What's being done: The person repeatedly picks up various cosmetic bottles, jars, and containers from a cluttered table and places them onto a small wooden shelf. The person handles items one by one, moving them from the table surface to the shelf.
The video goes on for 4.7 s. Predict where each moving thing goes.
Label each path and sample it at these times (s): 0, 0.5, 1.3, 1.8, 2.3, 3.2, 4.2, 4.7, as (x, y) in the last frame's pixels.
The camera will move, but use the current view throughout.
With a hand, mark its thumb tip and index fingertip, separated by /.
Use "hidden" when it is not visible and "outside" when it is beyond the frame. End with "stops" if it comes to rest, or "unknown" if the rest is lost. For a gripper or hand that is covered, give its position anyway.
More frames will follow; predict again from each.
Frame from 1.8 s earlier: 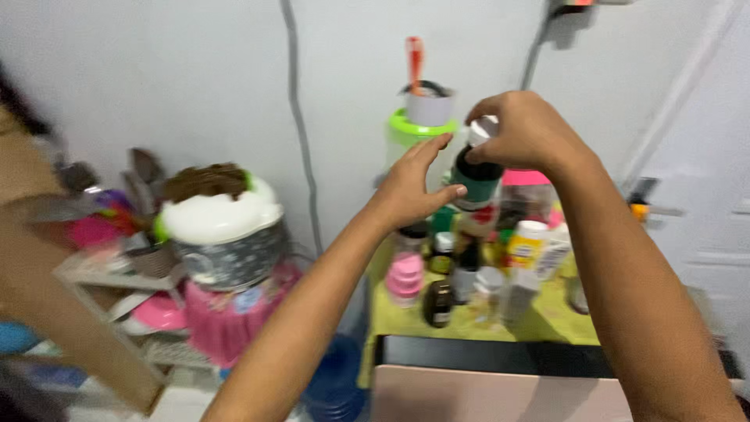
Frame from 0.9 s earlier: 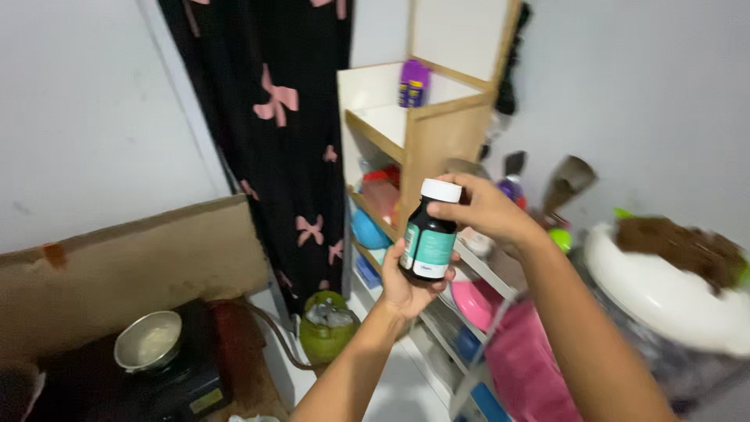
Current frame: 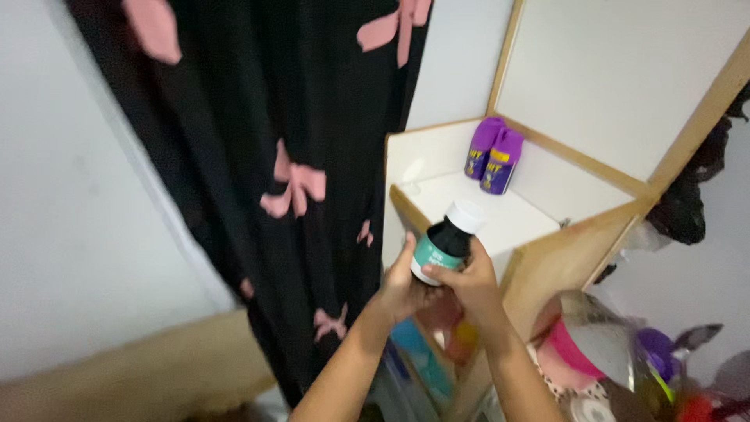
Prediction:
dark bottle with teal label and white cap: (445, 245) (463, 182) (446, 170) (454, 162) stops
left hand: (408, 234)/(452, 256) (439, 214)/(432, 187) (434, 229)/(423, 190) (450, 234)/(437, 197) (543, 244)/(540, 203) unknown
right hand: (426, 266)/(442, 235) (440, 192)/(475, 180) (438, 190)/(447, 189) (449, 202)/(463, 179) (583, 268)/(627, 235) unknown

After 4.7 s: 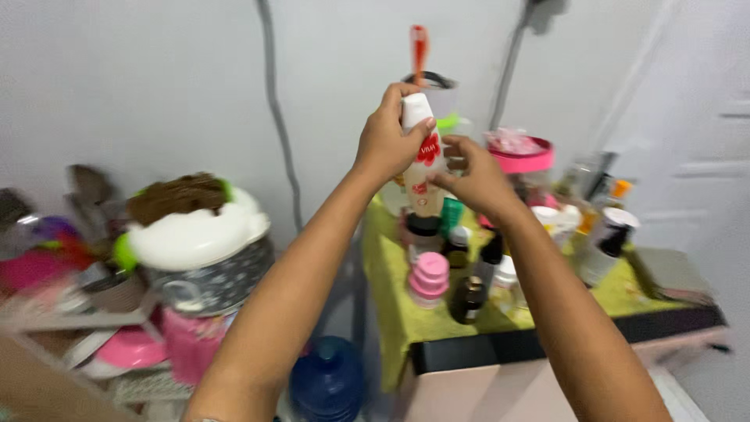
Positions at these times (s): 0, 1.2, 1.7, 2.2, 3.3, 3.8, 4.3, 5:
tall white bottle with red flower logo: (423, 155) outside outside outside outside outside stops
left hand: (429, 120)/(413, 94) outside outside outside outside outside outside (214, 262)/(235, 199)
right hand: (429, 179)/(441, 139) outside outside outside outside outside outside (270, 254)/(306, 209)

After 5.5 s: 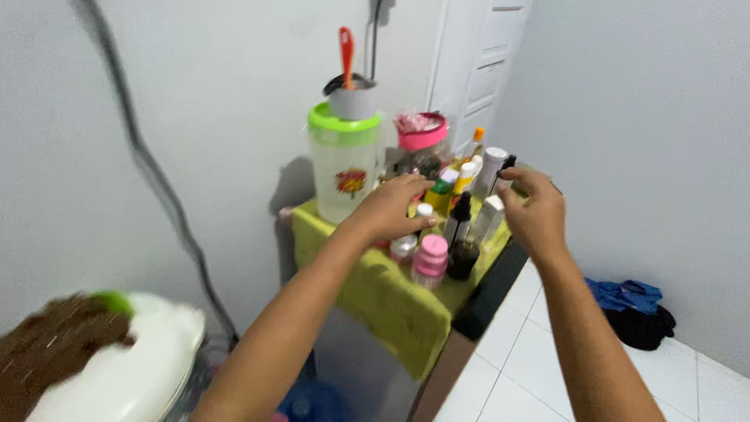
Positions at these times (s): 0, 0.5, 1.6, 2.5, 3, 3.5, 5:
white Herocyn powder can with orange band: (489, 171) (489, 171) (399, 155) hidden hidden hidden hidden
left hand: (432, 224)/(432, 182) (462, 166)/(465, 140) (425, 191)/(379, 139) unknown
right hand: (500, 187)/(506, 172) (526, 134)/(525, 131) (419, 146)/(399, 113) unknown

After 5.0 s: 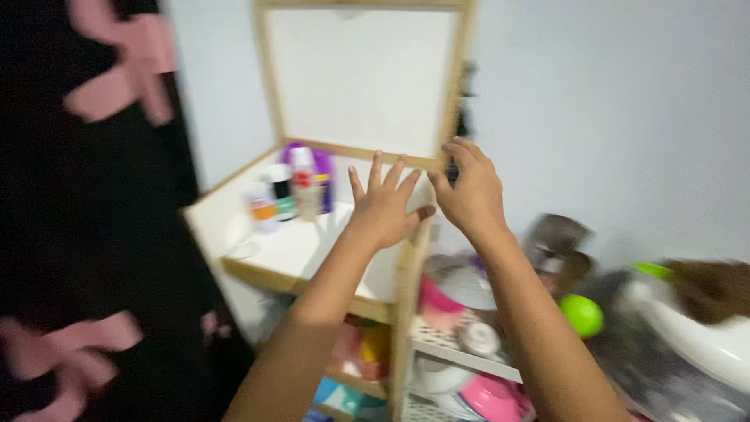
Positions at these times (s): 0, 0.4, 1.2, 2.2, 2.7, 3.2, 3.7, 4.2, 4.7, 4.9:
clear pouch with pink trim: outside outside outside outside outside outside outside outside (376, 318) (307, 252)
left hand: (433, 213)/(416, 170) outside outside outside outside outside outside outside/(607, 371) (314, 292)/(329, 265) (248, 220)/(271, 201)
right hand: (434, 173)/(447, 147) outside unknown

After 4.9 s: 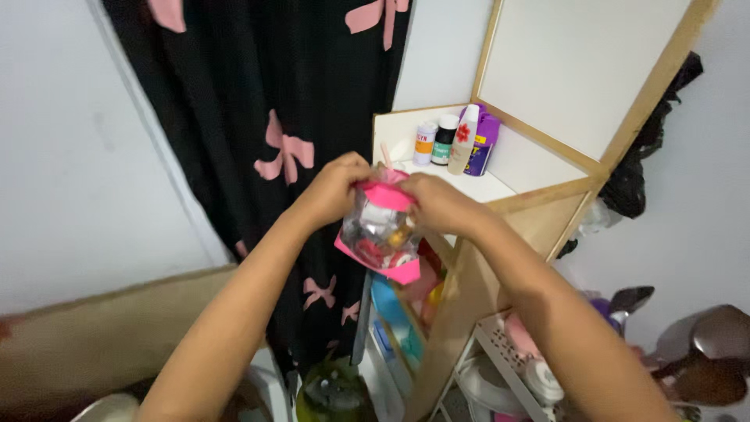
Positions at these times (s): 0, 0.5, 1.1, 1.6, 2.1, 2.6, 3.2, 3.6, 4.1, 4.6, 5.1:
clear pouch with pink trim: (382, 229) (458, 177) (483, 169) (487, 176) (491, 167) (491, 151) stops
left hand: (357, 186)/(379, 178) (441, 139)/(456, 133) (468, 195)/(458, 157) (477, 196)/(464, 148) (492, 170)/(489, 126) outside unknown
right hand: (415, 211)/(393, 191) (480, 157)/(470, 138) (497, 165)/(498, 137) (504, 167)/(507, 144) (533, 165)/(547, 143) outside unknown

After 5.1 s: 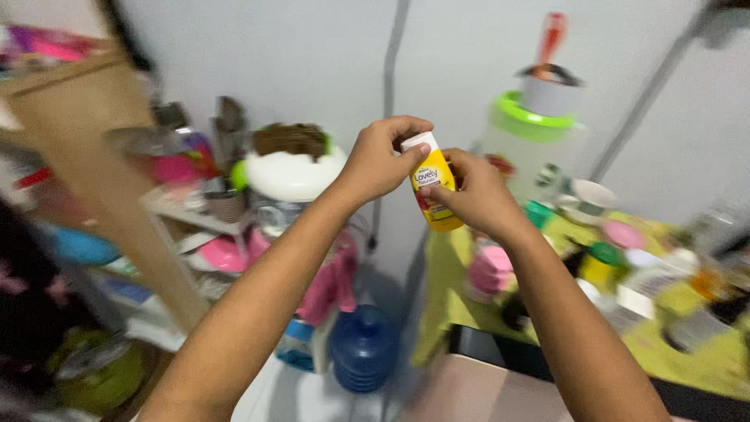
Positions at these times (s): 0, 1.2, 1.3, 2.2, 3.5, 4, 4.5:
yellow bottle with white cap: (431, 183) (6, 144) outside (9, 81) (12, 85) (12, 85) hidden
left hand: (425, 147)/(427, 126) outside outside outside outside (65, 77)/(64, 29) (257, 179)/(289, 126)
right hand: (424, 192)/(428, 165) outside outside (1, 84)/(12, 78) outside (79, 75)/(101, 40) (299, 192)/(340, 159)

